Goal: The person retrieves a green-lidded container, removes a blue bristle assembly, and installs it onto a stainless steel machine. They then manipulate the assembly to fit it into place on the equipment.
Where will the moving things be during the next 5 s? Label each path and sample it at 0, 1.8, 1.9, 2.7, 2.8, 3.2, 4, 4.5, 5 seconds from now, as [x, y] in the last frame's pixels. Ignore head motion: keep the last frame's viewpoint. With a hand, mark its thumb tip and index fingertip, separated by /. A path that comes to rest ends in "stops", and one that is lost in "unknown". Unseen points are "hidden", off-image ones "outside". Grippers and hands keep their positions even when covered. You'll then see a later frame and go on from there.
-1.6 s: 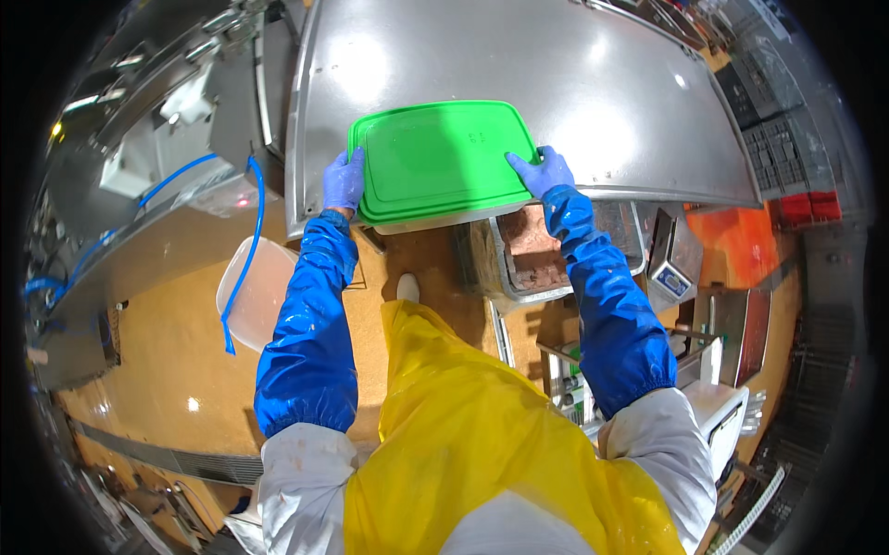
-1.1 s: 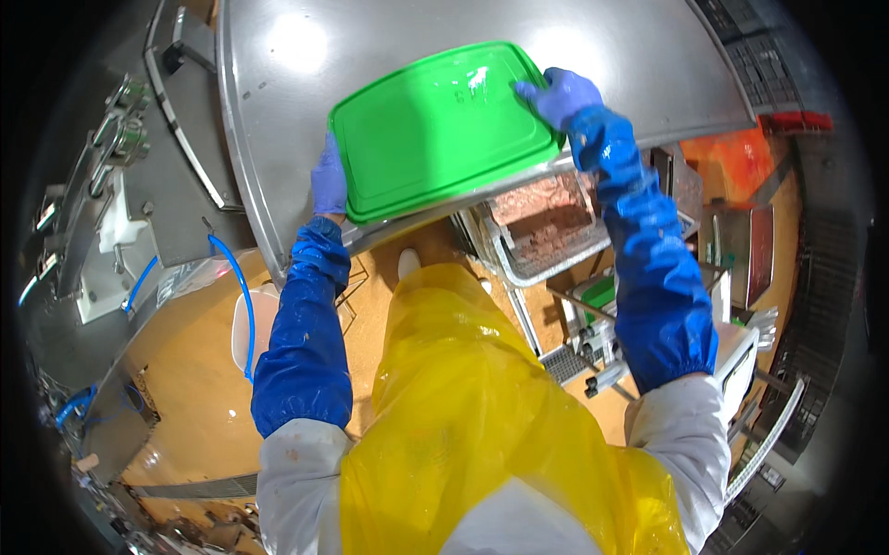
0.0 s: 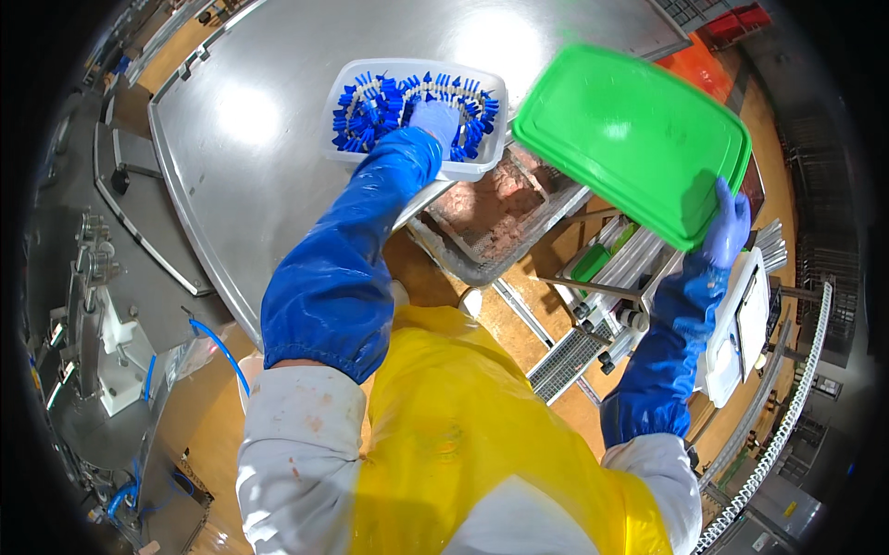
green plastic lid: [632, 142] [430, 105] [428, 105] [571, 344] [574, 367] [617, 459] [648, 356] [622, 326] hidden
translucent plastic container: [414, 119] [414, 119] [414, 119] [592, 379] [580, 395] [607, 465] [666, 384] hidden hidden
blue and white bristle chain loop: [417, 111] [273, 231] stops
blue and white bristle chain loop: [368, 111] [256, 185] stops
left hand: [453, 140]/[451, 113] [319, 143]/[297, 135] [324, 133]/[304, 128] [503, 299]/[496, 305] [509, 311]/[502, 314] [450, 325]/[443, 322] [508, 408]/[498, 408] [502, 431]/[494, 433] [465, 452]/[463, 457]
right hand: [722, 183]/[721, 199] [510, 91]/[527, 94] [508, 92]/[525, 95] [610, 379]/[601, 382] [609, 406]/[602, 408] [620, 478]/[612, 486] [645, 379]/[645, 383] [620, 335]/[619, 336] [593, 395]/[585, 403]

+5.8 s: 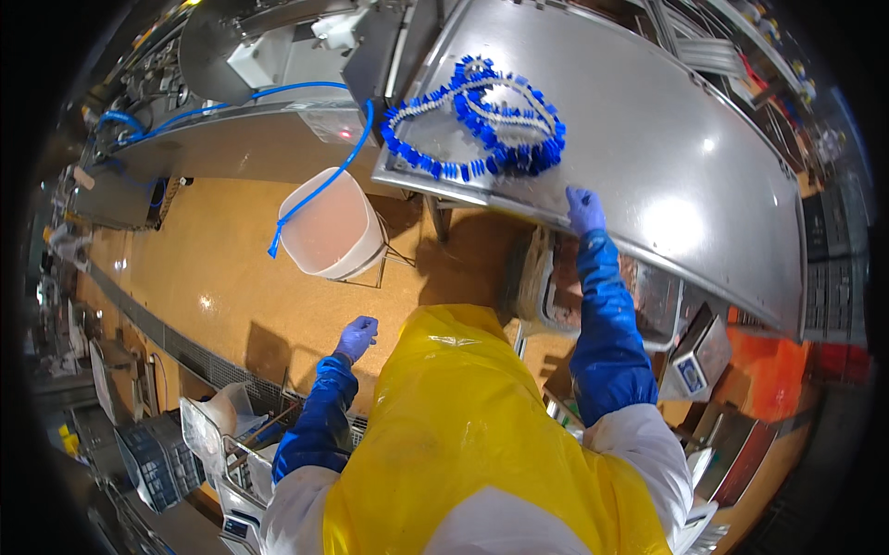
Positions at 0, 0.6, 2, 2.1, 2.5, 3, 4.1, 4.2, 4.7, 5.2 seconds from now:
blue and white bristle chain loop: [469, 132] [471, 134] [490, 139] [506, 120] outside [397, 23] [355, 21] stops
left hand: [375, 324]/[375, 326] [391, 168]/[389, 155] [415, 129]/[413, 112] [426, 131]/[420, 104] [450, 86]/[417, 48] [218, 7]/[203, 4] [240, 18]/[253, 3] [239, 19]/[250, 5] outside [239, 13]/[235, 12]
right hand: [563, 191]/[569, 196] [560, 124]/[577, 111] [572, 128]/[580, 113] [561, 75]/[566, 48] unknown

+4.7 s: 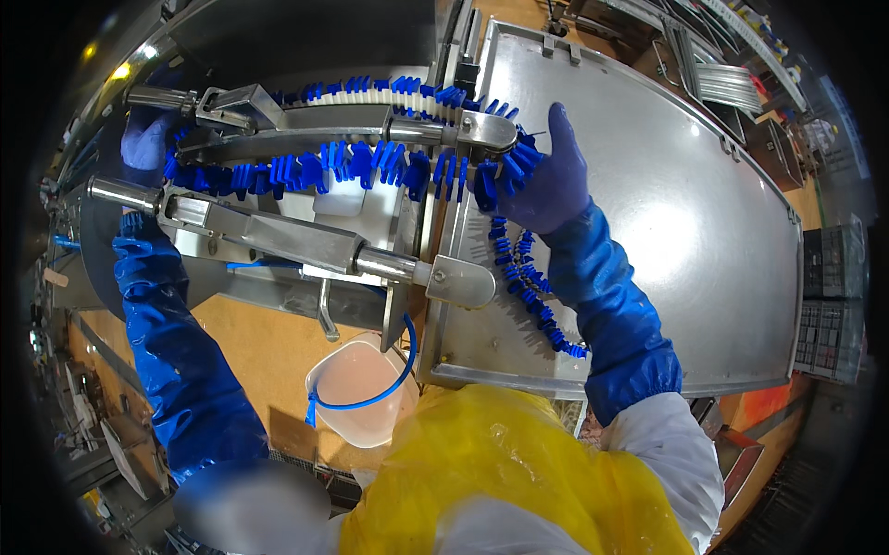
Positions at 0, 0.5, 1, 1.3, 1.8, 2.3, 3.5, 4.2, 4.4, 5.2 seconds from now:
left hand: [165, 112]/[163, 86] [164, 135]/[160, 127] [163, 138]/[159, 132] [174, 138]/[178, 116] [171, 138]/[171, 113] [177, 131]/[170, 123] [182, 124]/[173, 113] [182, 127]/[177, 119] stops
right hand: [553, 117]/[488, 127] [562, 133]/[507, 122] [555, 127]/[498, 124] [574, 134]/[514, 117] [560, 131]/[494, 124] [563, 133]/[507, 128] [542, 148]/[503, 131] [559, 131]/[498, 119] [563, 132]/[500, 117] [572, 133]/[502, 125]

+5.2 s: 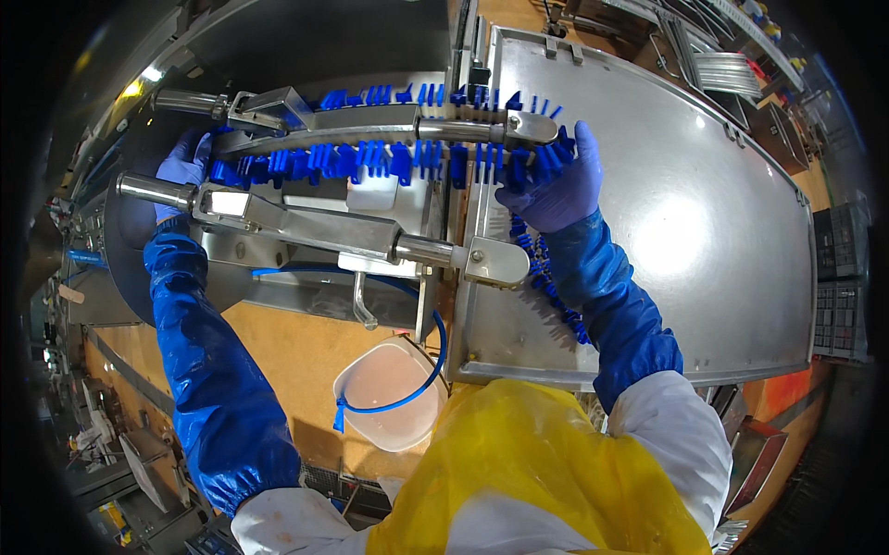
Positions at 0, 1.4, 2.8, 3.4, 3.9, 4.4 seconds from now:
blue and white bristle chain loop: [392, 142] [387, 135] [395, 110] stops
left hand: [206, 139]/[195, 134] [209, 89]/[203, 86] [149, 269]/[140, 269] [293, 419]/[278, 418] [363, 415]/[358, 413] [344, 393]/[343, 396]
right hand: [583, 127]/[519, 124] [561, 128]/[519, 134] [425, 69]/[434, 95] [346, 79]/[368, 97] [439, 396]/[467, 405] [440, 395]/[444, 398]

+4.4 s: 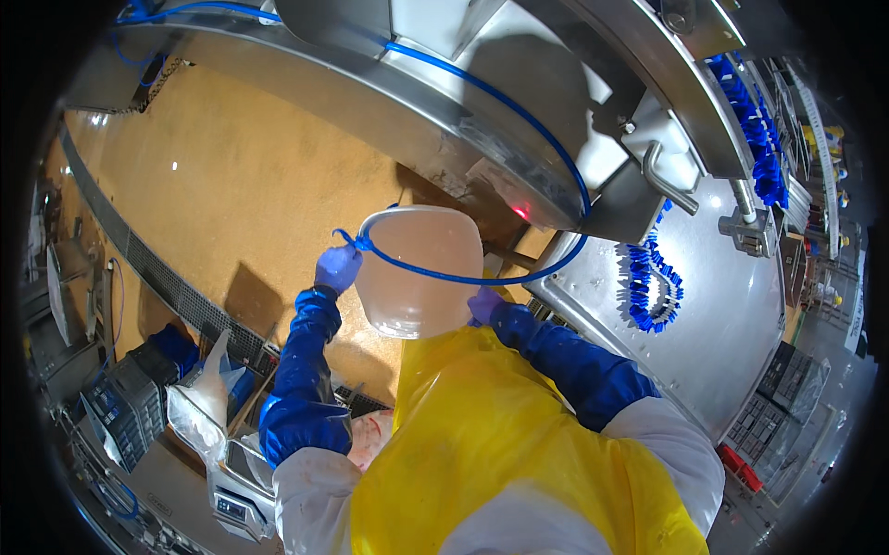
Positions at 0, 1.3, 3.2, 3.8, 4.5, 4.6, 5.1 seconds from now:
blue and white bristle chain loop: [743, 125] [653, 33] [712, 46] stops
blue and white bristle chain loop: [649, 275] [649, 275] [695, 408] [707, 41] [637, 103] [627, 99] [624, 94]
right hand: [467, 298]/[465, 303] [744, 55]/[719, 94] [766, 393]/[717, 387] [868, 291]/[858, 218] [793, 229]/[776, 197] [779, 237]/[767, 207] [761, 226]/[754, 190]

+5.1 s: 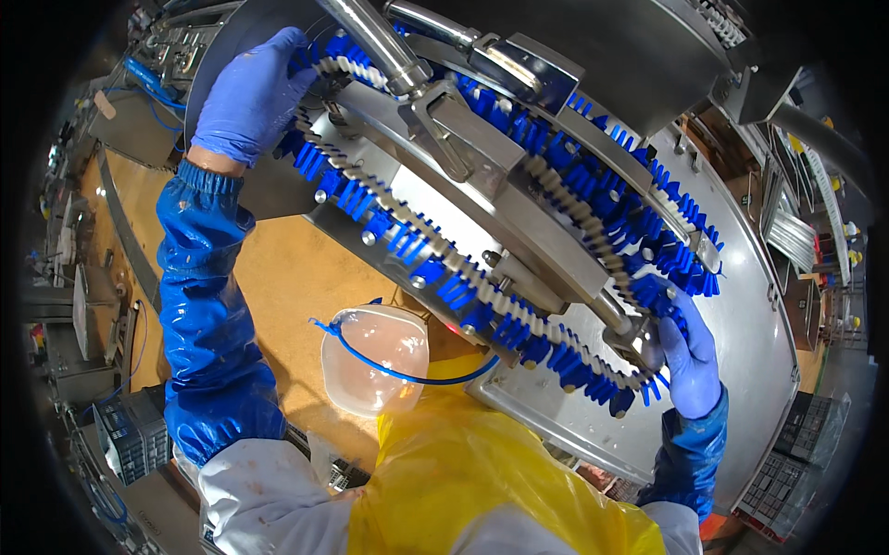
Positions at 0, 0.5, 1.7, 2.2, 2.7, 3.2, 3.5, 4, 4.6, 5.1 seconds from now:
blue and white bristle chain loop: [479, 236] [480, 229] [493, 220] [424, 207] [421, 196] [432, 160] [438, 174] [471, 234] [493, 245] [532, 152]
left hand: [313, 68]/[307, 43] [348, 76]/[377, 43] [287, 239]/[258, 211] [283, 95]/[278, 48] [280, 82]/[300, 36] [294, 73]/[315, 55] [313, 85]/[316, 68] [320, 65]/[339, 38] [312, 69]/[309, 58] [317, 66]/[348, 35]
right hand: [666, 332]/[664, 291] [668, 312]/[653, 278] [697, 291]/[677, 280] [693, 306]/[682, 287] [674, 315]/[668, 295] [664, 334]/[655, 304] [669, 337]/[658, 304] [664, 301]/[652, 273] [655, 311]/[643, 290] [660, 326]/[628, 304]

